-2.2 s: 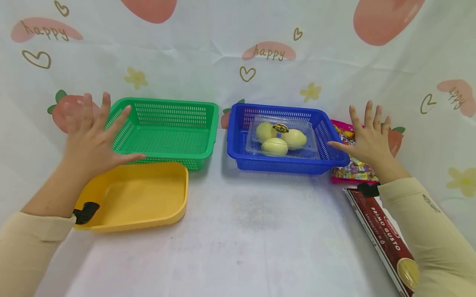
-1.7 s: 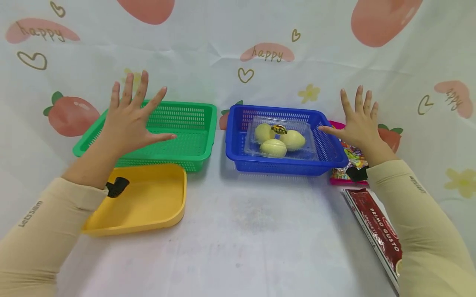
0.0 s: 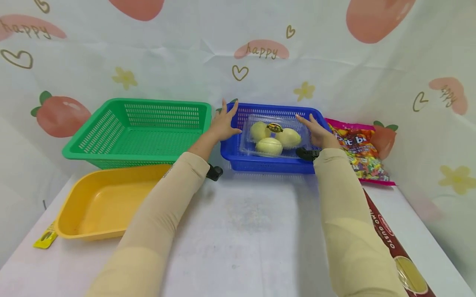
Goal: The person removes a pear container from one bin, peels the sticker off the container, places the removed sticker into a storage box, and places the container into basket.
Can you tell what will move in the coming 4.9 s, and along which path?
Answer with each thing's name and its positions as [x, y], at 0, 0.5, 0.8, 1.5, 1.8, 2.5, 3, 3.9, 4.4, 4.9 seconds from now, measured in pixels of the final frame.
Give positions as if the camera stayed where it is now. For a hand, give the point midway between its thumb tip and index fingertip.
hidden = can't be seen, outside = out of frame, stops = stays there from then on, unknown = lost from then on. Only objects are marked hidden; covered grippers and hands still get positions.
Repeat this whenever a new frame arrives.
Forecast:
clear plastic pear container: [276, 137] [275, 137] [275, 137] [274, 136] [273, 135] [274, 131] [276, 127] [279, 119] [277, 120] [274, 124]
black and yellow sticker: [274, 128] [275, 128] [274, 128] [272, 128] [272, 126] [273, 122] [274, 115] [277, 105] [274, 104] [271, 107]
left hand: [237, 114] [227, 117] [225, 122] [226, 122] [226, 122] [226, 122] [235, 108] [247, 100] [242, 96] [235, 97]
right hand: [303, 113] [300, 128] [299, 129] [299, 128] [299, 126] [302, 121] [304, 115] [309, 104] stops

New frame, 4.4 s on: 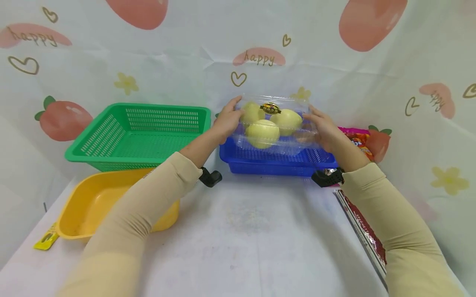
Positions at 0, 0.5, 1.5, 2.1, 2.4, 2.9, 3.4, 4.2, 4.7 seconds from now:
clear plastic pear container: [273, 123] [270, 126] [261, 166] [261, 177] [261, 183] [261, 187] [259, 195] [257, 204] [254, 207]
black and yellow sticker: [270, 108] [267, 110] [254, 149] [251, 160] [253, 165] [254, 171] [253, 179] [251, 188] [249, 192]
left hand: [240, 101] [233, 101] [215, 143] [212, 156] [214, 161] [216, 169] unknown
right hand: [305, 107] [305, 108] [299, 144] [296, 155] [298, 160] [299, 166] [297, 175] [291, 184] [288, 189]

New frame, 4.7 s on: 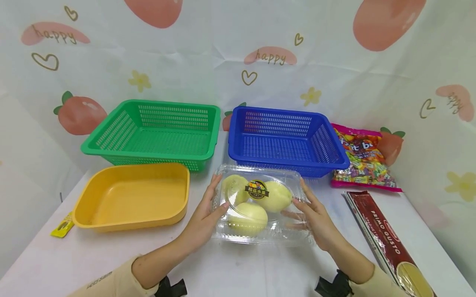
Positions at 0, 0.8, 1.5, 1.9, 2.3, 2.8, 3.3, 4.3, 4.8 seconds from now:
right hand: [296, 188] [293, 192] [289, 195] [290, 194] [290, 193] [284, 180] [256, 179] [246, 189] [246, 190]

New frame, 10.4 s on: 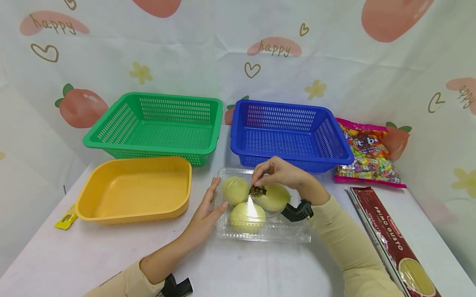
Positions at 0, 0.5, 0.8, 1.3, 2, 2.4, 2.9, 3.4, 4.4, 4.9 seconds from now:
black and yellow sticker: [257, 191] [257, 192] [258, 191] [259, 191] [260, 190] [261, 190] [261, 188] [265, 170] [265, 171] [259, 172]
right hand: [252, 187] [252, 188] [252, 187] [253, 186] [254, 183] [255, 182] [256, 181] [262, 166] [263, 164] [255, 163]

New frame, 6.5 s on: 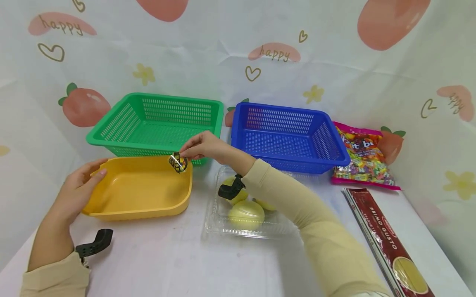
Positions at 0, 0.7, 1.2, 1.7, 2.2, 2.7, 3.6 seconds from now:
black and yellow sticker: [178, 163] [159, 169] [150, 171] [143, 180] [139, 184] [137, 187] [154, 191]
left hand: [101, 164] [93, 170] stops
right hand: [177, 154] [158, 160] [148, 164] [142, 171] [136, 177] [133, 179] [130, 176]

